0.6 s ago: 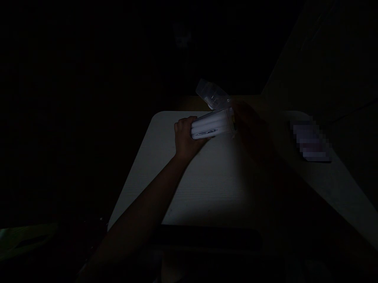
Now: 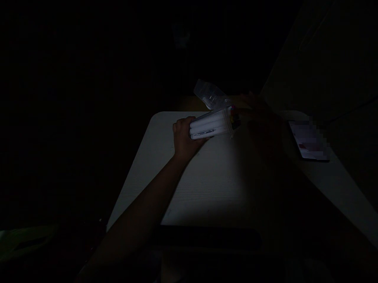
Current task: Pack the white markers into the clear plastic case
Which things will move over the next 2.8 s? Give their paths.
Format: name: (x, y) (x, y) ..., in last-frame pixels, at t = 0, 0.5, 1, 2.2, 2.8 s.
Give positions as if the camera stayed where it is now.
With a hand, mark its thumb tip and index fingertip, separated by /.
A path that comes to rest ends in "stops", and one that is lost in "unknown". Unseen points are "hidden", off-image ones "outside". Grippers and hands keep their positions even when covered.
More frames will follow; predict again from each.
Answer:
right hand: (248, 119)/(233, 108) (245, 121)/(237, 100) (240, 119)/(231, 107) (235, 124)/(234, 96) (239, 126)/(244, 114)

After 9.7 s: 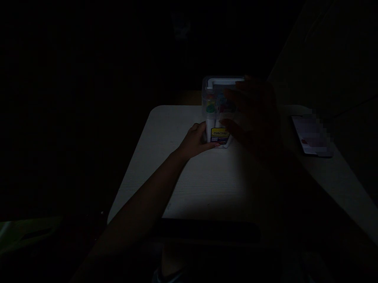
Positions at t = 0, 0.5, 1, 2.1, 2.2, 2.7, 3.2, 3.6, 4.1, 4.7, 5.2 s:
right hand: (222, 125)/(223, 89) (225, 114)/(218, 95) (228, 111)/(218, 94) (219, 117)/(219, 89) (221, 116)/(219, 89) (224, 117)/(218, 85) (226, 115)/(217, 91) (224, 117)/(217, 90) (221, 118)/(216, 91) (222, 119)/(215, 91) (219, 114)/(212, 93)

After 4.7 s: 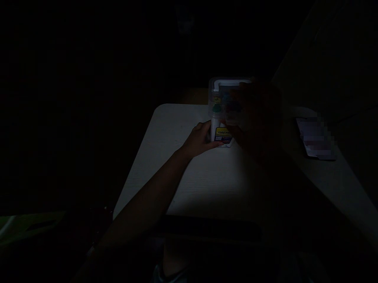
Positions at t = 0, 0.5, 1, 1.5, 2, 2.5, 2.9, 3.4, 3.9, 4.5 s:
left hand: (224, 145)/(217, 123) (223, 145)/(217, 124) (223, 144)/(216, 124) (224, 144)/(217, 124) (224, 144)/(216, 124) (225, 146)/(217, 124) (209, 137)/(212, 120) (192, 118)/(189, 109) (188, 121)/(186, 113) (189, 121)/(185, 113)
right hand: (230, 120)/(226, 94) (228, 117)/(222, 96) (234, 111)/(224, 93) (233, 109)/(224, 94) (234, 110)/(223, 92) (253, 121)/(260, 106) (250, 127)/(251, 119) stops

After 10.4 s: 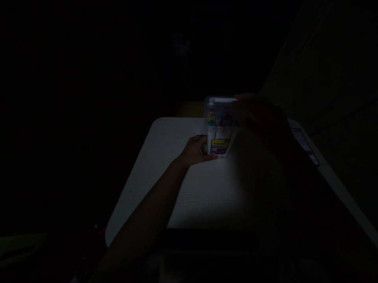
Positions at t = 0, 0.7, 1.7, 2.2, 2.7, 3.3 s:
right hand: (237, 120)/(229, 106) (243, 88)/(233, 89) unknown

